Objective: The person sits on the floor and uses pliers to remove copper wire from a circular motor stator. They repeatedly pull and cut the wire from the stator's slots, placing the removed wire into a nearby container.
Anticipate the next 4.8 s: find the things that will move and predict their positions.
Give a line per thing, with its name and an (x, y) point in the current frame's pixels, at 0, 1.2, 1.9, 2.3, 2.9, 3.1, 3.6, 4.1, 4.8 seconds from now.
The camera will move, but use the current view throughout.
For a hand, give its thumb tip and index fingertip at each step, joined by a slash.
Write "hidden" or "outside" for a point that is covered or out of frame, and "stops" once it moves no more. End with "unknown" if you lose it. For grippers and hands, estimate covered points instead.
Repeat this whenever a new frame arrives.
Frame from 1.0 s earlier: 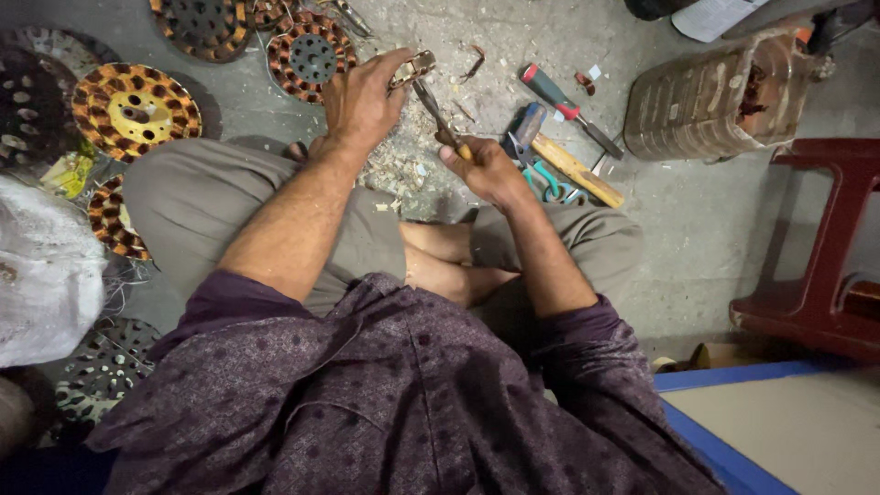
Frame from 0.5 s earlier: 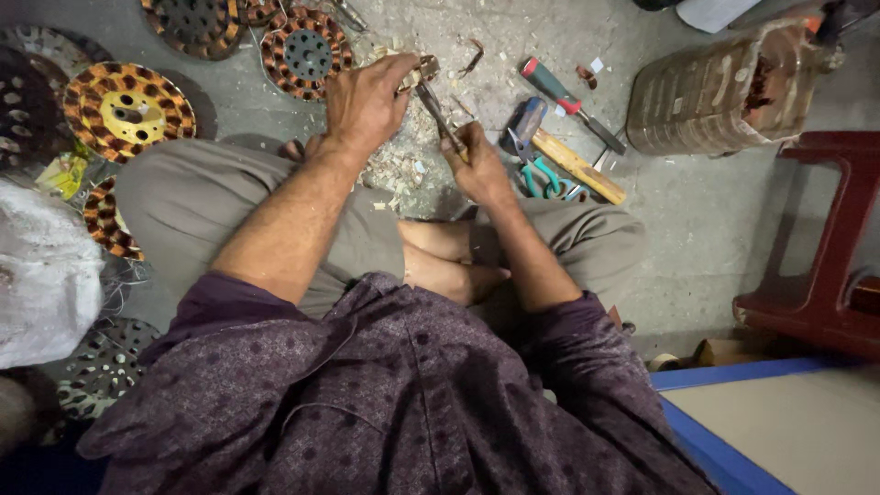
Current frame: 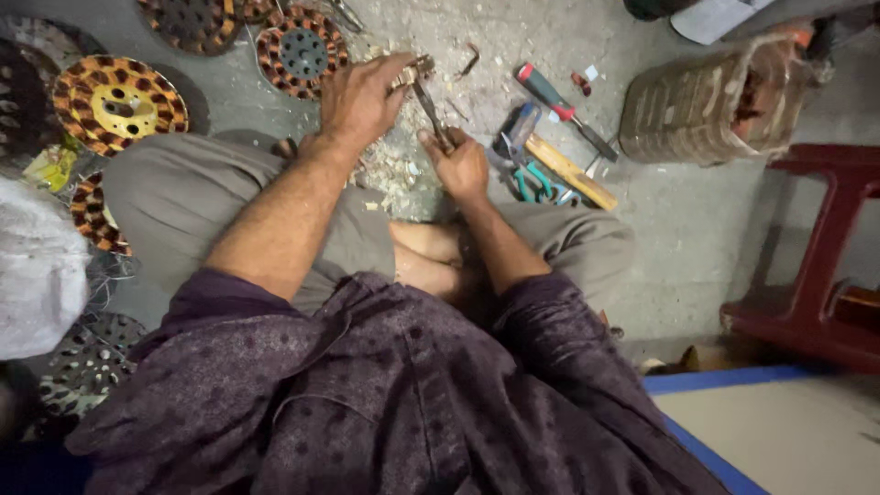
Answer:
right hand: (413, 131)/(435, 142) (444, 147)/(453, 162) (422, 144)/(437, 136) (402, 130)/(435, 146) (446, 139)/(446, 126) (440, 136)/(457, 125) (432, 148)/(443, 155) (435, 143)/(449, 144) (399, 136)/(426, 138)

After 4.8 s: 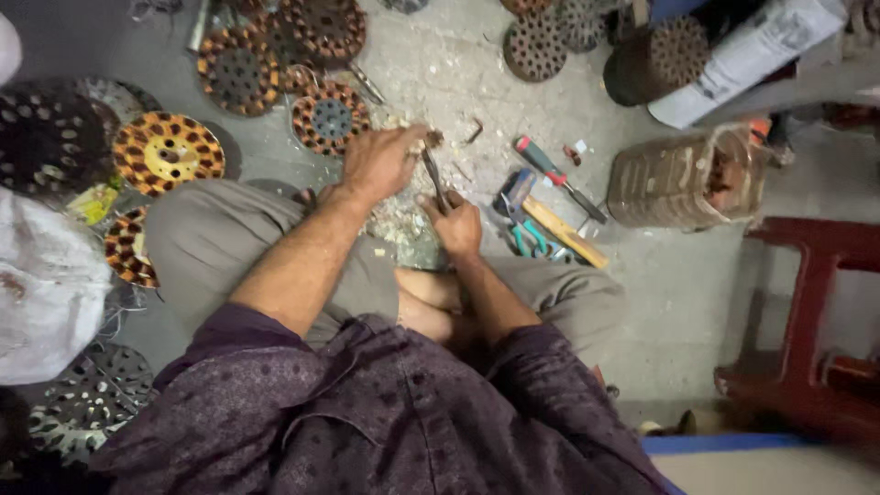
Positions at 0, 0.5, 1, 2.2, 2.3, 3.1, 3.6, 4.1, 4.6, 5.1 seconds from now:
right hand: (411, 195)/(435, 198) (456, 199)/(463, 193) (448, 203)/(472, 217) (416, 202)/(437, 204) (420, 196)/(437, 203) (440, 201)/(447, 209) (440, 201)/(451, 203) (422, 187)/(448, 194) (450, 204)/(464, 185) (441, 195)/(449, 219)

